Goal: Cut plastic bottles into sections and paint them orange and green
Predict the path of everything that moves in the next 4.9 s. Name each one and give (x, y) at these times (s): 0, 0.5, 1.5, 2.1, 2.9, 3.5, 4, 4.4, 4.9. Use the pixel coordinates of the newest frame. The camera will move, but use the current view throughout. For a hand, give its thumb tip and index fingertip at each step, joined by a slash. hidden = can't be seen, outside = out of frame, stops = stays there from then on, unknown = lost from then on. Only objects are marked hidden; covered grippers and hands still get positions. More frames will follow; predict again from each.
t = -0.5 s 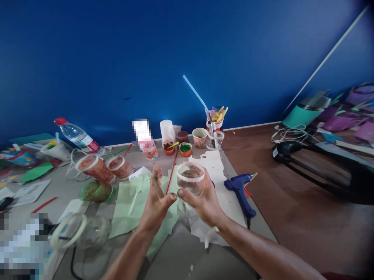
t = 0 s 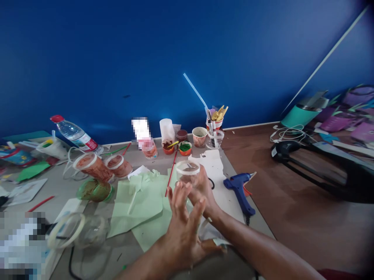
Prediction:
clear cut plastic bottle: (188, 183) (186, 181) (204, 212) (207, 197) (205, 210) (205, 199) (199, 190) (190, 183) (189, 183)
left hand: (223, 242)/(203, 201) (212, 229)/(189, 194) (186, 211)/(165, 168) (165, 187)/(166, 183) (183, 205)/(168, 175) (172, 189)/(169, 180) (171, 197)/(173, 194) (216, 249)/(222, 228) (231, 254)/(226, 217)

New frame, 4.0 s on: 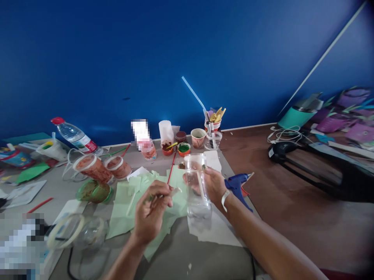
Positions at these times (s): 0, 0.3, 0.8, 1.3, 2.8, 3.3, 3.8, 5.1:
clear cut plastic bottle: (198, 191) (189, 184) (188, 184) (187, 183) (189, 206) (187, 206) (187, 206) (178, 193)
left hand: (169, 197)/(171, 194) (213, 248)/(219, 227) (229, 253)/(223, 216) (216, 250)/(219, 221) (165, 187)/(166, 183) (159, 182)/(162, 184) (152, 181)/(161, 181) (167, 184)/(159, 166)
right hand: (201, 171)/(192, 168) (187, 170)/(186, 169) unknown

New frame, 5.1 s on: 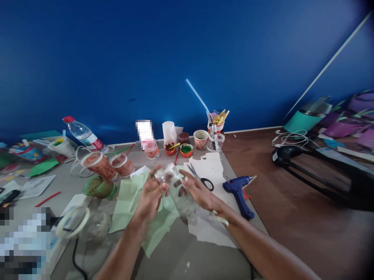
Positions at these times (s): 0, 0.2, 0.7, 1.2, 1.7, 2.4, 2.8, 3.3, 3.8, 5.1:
clear cut plastic bottle: (178, 191) (168, 185) (175, 195) (175, 197) (176, 195) stops
black-handled scissors: (200, 179) (200, 179) (196, 182) (198, 181) (199, 205) (201, 209) (202, 206) (210, 210) (203, 208) (195, 209)
left hand: (168, 182)/(161, 165) (163, 178)/(151, 163) (166, 182)/(161, 165) (166, 185)/(162, 166) (170, 185)/(163, 168) (171, 186)/(162, 167) (173, 187)/(164, 167) (170, 183)/(158, 163) (174, 187)/(160, 165) (174, 190)/(160, 167)
right hand: (181, 179)/(175, 171) (190, 169)/(189, 162) (198, 188)/(200, 183) (204, 185)/(202, 183) (211, 212)/(199, 203) (213, 209)/(196, 209) (209, 207)/(197, 208) (225, 211)/(209, 206) (210, 207)/(199, 211) (201, 216)/(192, 215)

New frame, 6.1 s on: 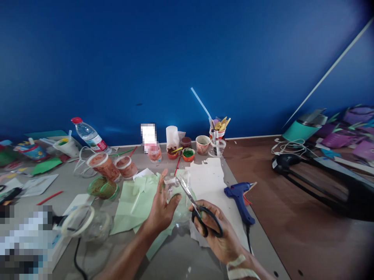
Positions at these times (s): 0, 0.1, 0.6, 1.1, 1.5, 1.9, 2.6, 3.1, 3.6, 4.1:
clear cut plastic bottle: (178, 198) (178, 198) (183, 196) (185, 202) (180, 202) (182, 206) (185, 216) (185, 218) stops
black-handled scissors: (198, 208) (198, 208) (201, 195) (198, 179) (197, 187) (184, 176) stops
left hand: (179, 193)/(166, 171) (178, 193)/(166, 171) (183, 196)/(170, 171) (180, 195)/(166, 166) (182, 194)/(165, 167) (183, 195)/(166, 167) (186, 198)/(165, 169) (185, 197)/(171, 171) (186, 198)/(175, 173) (185, 197)/(173, 175)
right hand: (202, 214)/(192, 214) (202, 213)/(192, 213) (207, 195)/(196, 196) (203, 187)/(201, 179) (202, 182)/(201, 184) (198, 175)/(189, 172) (188, 180)/(188, 185) (192, 179)/(190, 183) (205, 163)/(198, 164) (192, 180)/(188, 184)

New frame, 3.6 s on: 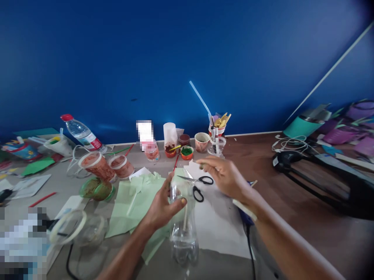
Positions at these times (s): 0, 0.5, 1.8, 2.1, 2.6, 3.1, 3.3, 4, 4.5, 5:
clear cut plastic bottle: (183, 222) (183, 221) (184, 230) (181, 228) (182, 226) (188, 230) (188, 232) (191, 222) (190, 222) (191, 228)
left hand: (184, 199)/(174, 172) (183, 198)/(172, 174) (185, 209)/(178, 180) (185, 198)/(175, 179) (184, 199)/(175, 180) (187, 210)/(179, 182) (188, 212)/(185, 185) (179, 206)/(175, 169) (177, 193)/(184, 191) (176, 191)/(180, 193)
right hand: (205, 163)/(198, 163) (191, 180)/(187, 185) (193, 184)/(190, 189) (192, 180)/(187, 186) (190, 184)/(187, 189) (191, 185)/(189, 191) (191, 186)/(188, 191) (190, 186)/(183, 180) (188, 192)/(189, 197) (185, 193)/(188, 200)

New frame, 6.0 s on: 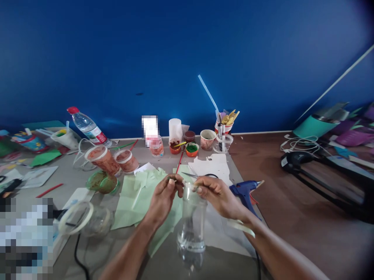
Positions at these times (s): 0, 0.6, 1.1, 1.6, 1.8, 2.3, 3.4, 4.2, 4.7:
clear cut plastic bottle: (192, 218) (195, 220) (200, 234) (244, 221) (211, 225) (188, 206) (187, 206) (189, 201) (195, 202)
left hand: (174, 180)/(180, 182) (186, 186)/(180, 192) (181, 185)/(177, 201) (159, 177)/(163, 192) (170, 186)/(180, 185) (184, 192)/(188, 184) (175, 192)/(181, 186) (229, 240)/(244, 225) (252, 228)/(241, 199)
right hand: (196, 187)/(196, 194) (193, 189)/(196, 197) (199, 190)/(195, 197) (230, 164)/(225, 168) (210, 173)/(208, 177) (197, 191)/(194, 194) (202, 175)/(199, 181) (205, 172)/(204, 178) (209, 170)/(209, 177)

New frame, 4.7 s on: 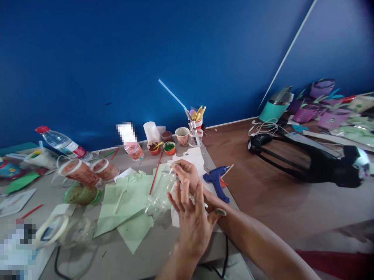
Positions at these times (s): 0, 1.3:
left hand: (216, 207)/(200, 184) (220, 238)/(217, 198)

